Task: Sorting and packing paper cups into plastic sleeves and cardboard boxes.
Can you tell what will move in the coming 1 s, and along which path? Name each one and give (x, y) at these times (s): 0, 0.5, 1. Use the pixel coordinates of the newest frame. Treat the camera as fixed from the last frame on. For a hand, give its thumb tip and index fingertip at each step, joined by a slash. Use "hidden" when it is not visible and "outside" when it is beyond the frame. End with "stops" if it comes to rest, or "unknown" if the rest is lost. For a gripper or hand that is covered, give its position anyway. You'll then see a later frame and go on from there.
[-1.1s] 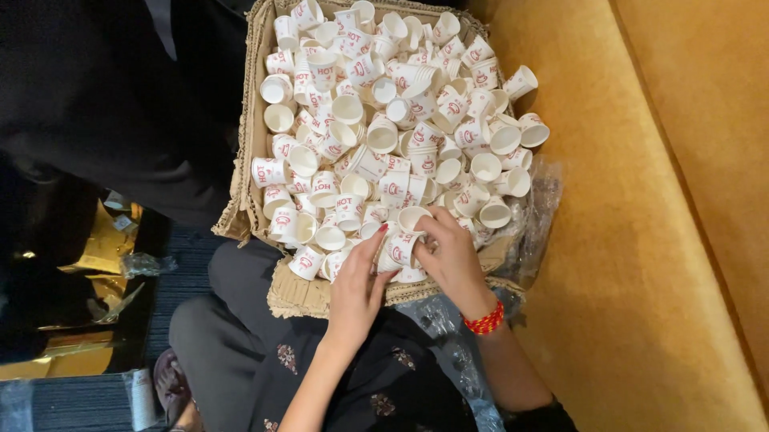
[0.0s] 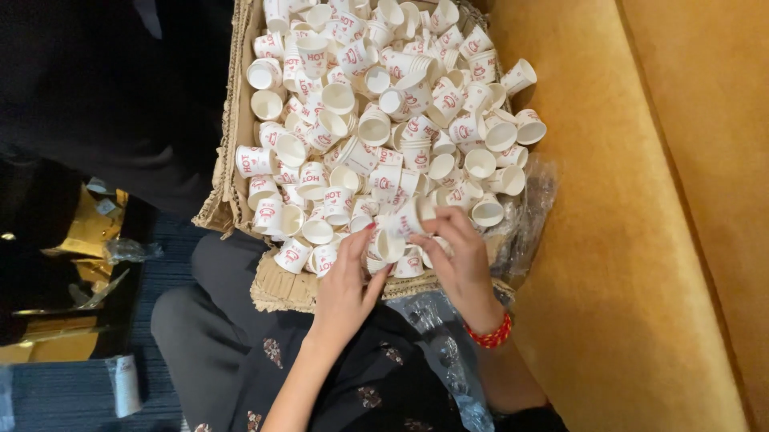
stack of white paper cups: (386, 247) (339, 275) (354, 260)
white paper cup with red print: (384, 184) (384, 184) (390, 201)
left hand: (388, 266)/(370, 226) (361, 290)/(335, 251) (363, 282)/(351, 243)
right hand: (415, 236)/(416, 221) (389, 257)/(382, 220) (397, 215)/(397, 182)

